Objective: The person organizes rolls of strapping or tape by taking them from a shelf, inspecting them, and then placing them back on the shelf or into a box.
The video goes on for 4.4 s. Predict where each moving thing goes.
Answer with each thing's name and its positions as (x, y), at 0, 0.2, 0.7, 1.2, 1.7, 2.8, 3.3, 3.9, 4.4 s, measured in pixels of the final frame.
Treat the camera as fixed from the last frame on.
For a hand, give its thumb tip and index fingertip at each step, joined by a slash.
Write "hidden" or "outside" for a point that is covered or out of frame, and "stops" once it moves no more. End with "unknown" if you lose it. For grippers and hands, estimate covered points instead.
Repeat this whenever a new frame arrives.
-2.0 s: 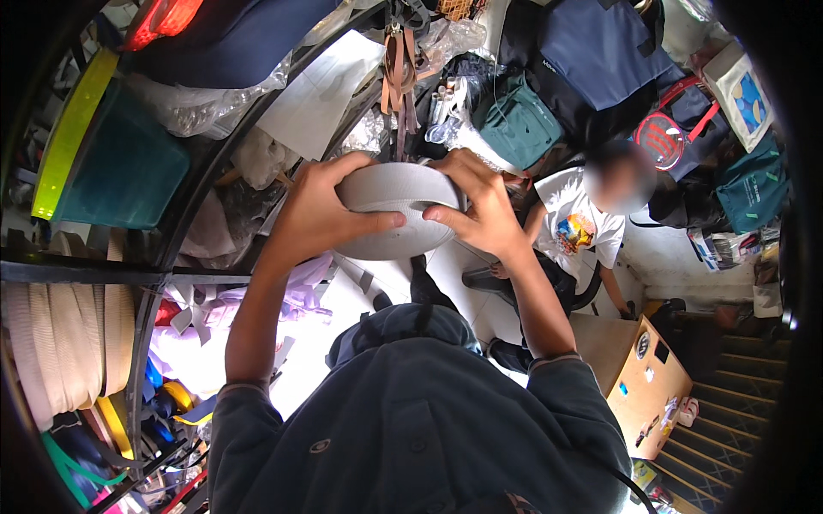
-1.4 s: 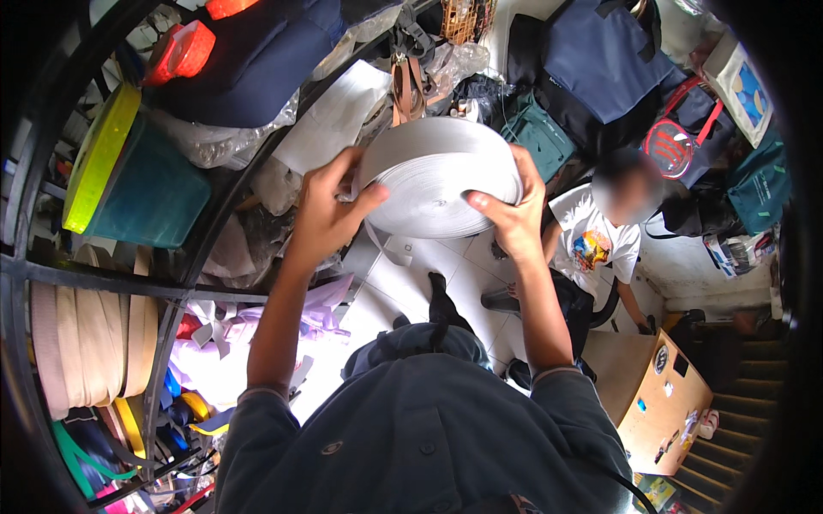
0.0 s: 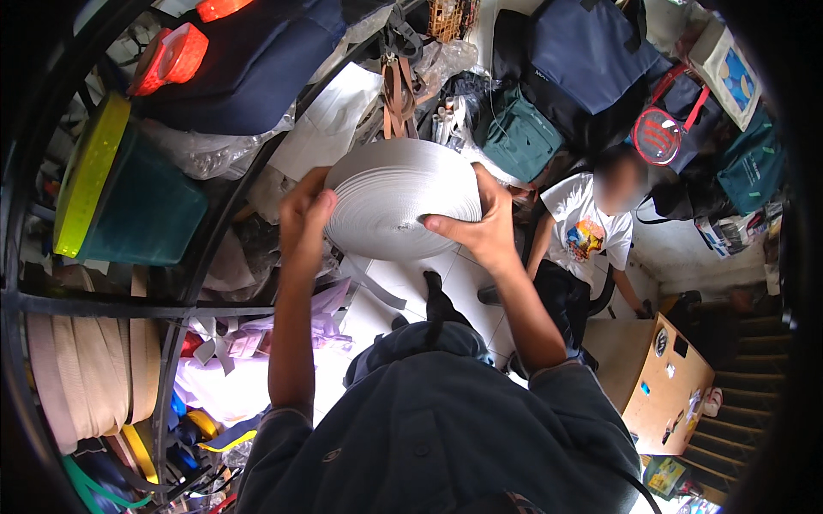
light grey webbing roll: (403, 202) (399, 210) (417, 193) (414, 189) (423, 213) (432, 173) (424, 179) (393, 222) (417, 163)
left hand: (338, 195)/(338, 171) (413, 232)/(394, 159) (410, 193)/(384, 161) (409, 193)/(379, 155) (424, 232)/(401, 183) (330, 152)/(365, 169) (350, 195)/(356, 164) (355, 203)/(346, 170) (391, 156)/(371, 138)
right hand: (423, 224)/(437, 186) (423, 232)/(427, 187) (433, 210)/(449, 172) (465, 208)/(473, 125) (455, 237)/(454, 185) (465, 197)/(479, 140) (461, 197)/(462, 161) (402, 204)/(405, 178) (481, 147)/(469, 106)

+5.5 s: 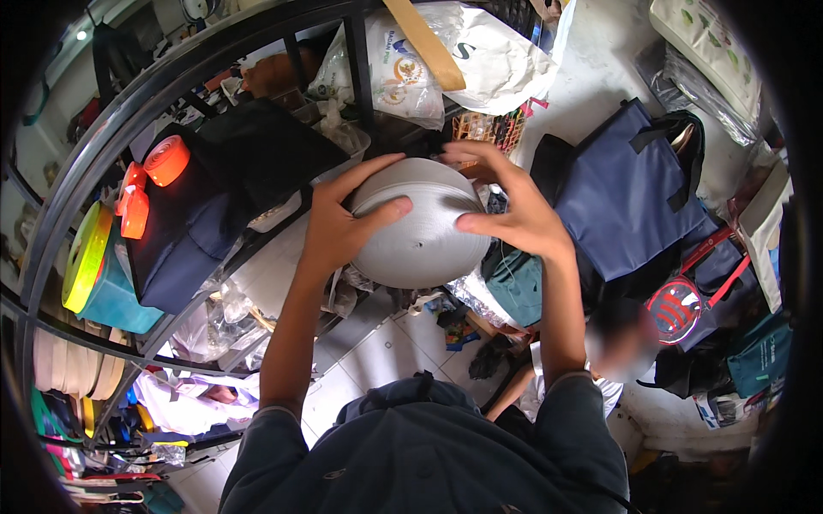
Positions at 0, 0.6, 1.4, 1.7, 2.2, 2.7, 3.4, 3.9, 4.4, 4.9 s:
light grey webbing roll: (418, 224) (429, 185) (475, 33) outside outside hidden hidden hidden hidden hidden
left hand: (408, 207)/(399, 161) (353, 191)/(356, 166) outside outside unknown
right hand: (451, 210)/(456, 156) (481, 174)/(475, 153) (466, 93)/(446, 58) outside unknown

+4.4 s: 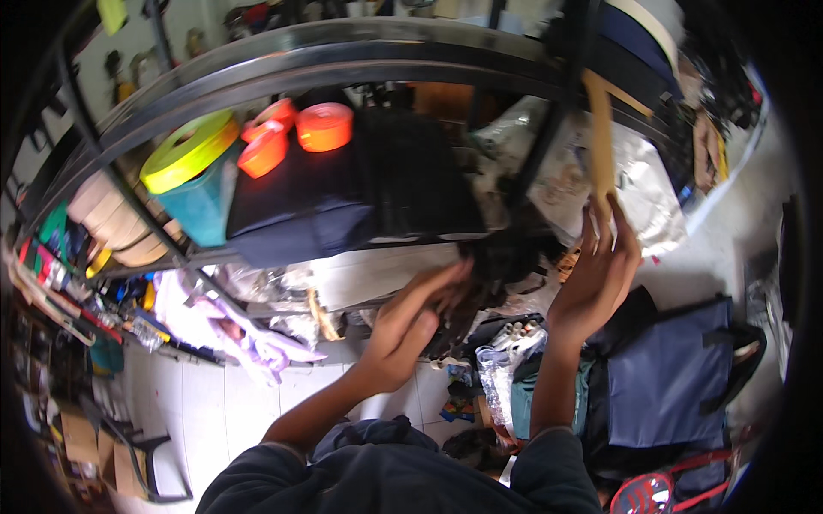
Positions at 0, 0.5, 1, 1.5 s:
left hand: (436, 313)/(457, 268) (192, 406)/(197, 393) (136, 475)/(137, 473) outside/(131, 512)
right hand: (624, 256)/(621, 210) (282, 353)/(284, 335) (145, 408)/(145, 399) (103, 440)/(104, 439)

